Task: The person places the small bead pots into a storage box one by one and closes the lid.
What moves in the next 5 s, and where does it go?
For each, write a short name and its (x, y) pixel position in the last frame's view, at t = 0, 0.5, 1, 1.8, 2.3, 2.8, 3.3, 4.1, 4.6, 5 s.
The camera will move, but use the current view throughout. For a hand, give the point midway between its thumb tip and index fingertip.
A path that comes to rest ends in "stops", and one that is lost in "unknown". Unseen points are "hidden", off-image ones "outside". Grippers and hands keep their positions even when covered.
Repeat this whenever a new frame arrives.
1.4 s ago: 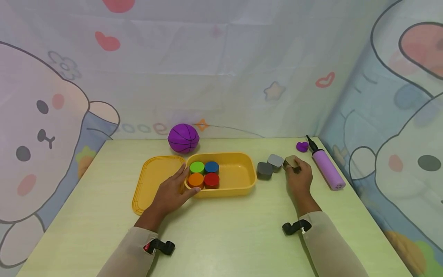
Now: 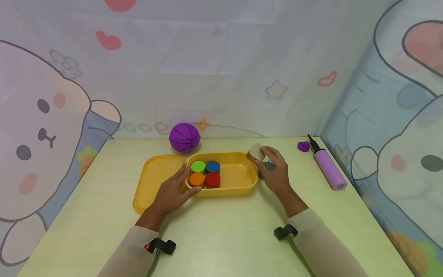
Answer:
tan square bead pot: (255, 152) (236, 160) (232, 166) (228, 168) stops
right hand: (254, 153) (237, 160) (232, 164) (231, 165) (232, 163) (240, 157) (259, 155) (273, 157) stops

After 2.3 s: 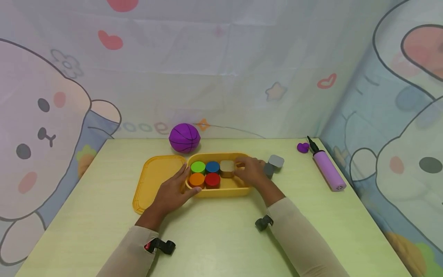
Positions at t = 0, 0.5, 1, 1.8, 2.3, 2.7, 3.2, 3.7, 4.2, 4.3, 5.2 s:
light gray square bead pot: (276, 162) (276, 162) (276, 162) (276, 162) (275, 162) (275, 162) (274, 161) (278, 157) (272, 153) (271, 153) (242, 160)
right hand: (231, 164) (240, 158) (259, 156) (273, 158) (272, 160) (272, 160) (272, 160) (275, 156) (269, 154) (268, 153) (242, 160)

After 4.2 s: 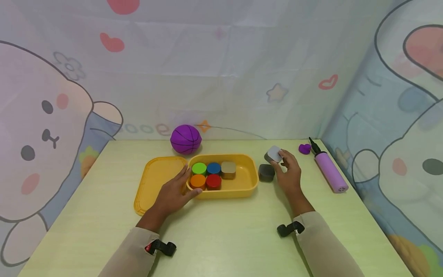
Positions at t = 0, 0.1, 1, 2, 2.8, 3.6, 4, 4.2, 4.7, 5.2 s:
light gray square bead pot: (273, 155) (273, 154) (243, 161) (234, 175) (235, 179) (230, 180) stops
right hand: (271, 155) (269, 154) (243, 162) (235, 175) (235, 179) (235, 176) (234, 176) (234, 176) (238, 170) (250, 167)

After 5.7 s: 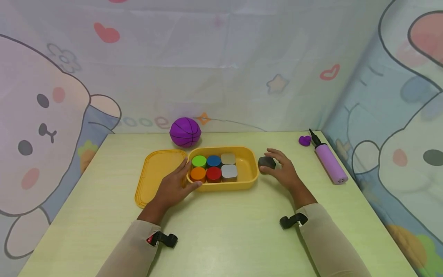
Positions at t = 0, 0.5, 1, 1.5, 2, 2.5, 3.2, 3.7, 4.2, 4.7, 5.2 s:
dark gray square bead pot: (267, 164) (266, 164) (266, 164) (266, 163) (269, 159) (269, 154) (263, 150) (250, 154) (245, 161) (245, 164) (244, 166)
right hand: (259, 159) (261, 160) (260, 161) (261, 161) (264, 157) (266, 153) (262, 151) (249, 154) (244, 159) (242, 162) (241, 164)

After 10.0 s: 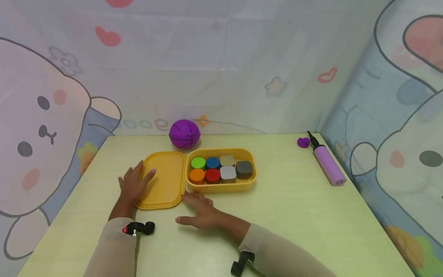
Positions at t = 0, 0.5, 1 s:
yellow plastic box lid: (162, 180) (157, 177) (157, 164)
left hand: (151, 163) (142, 159) (138, 153)

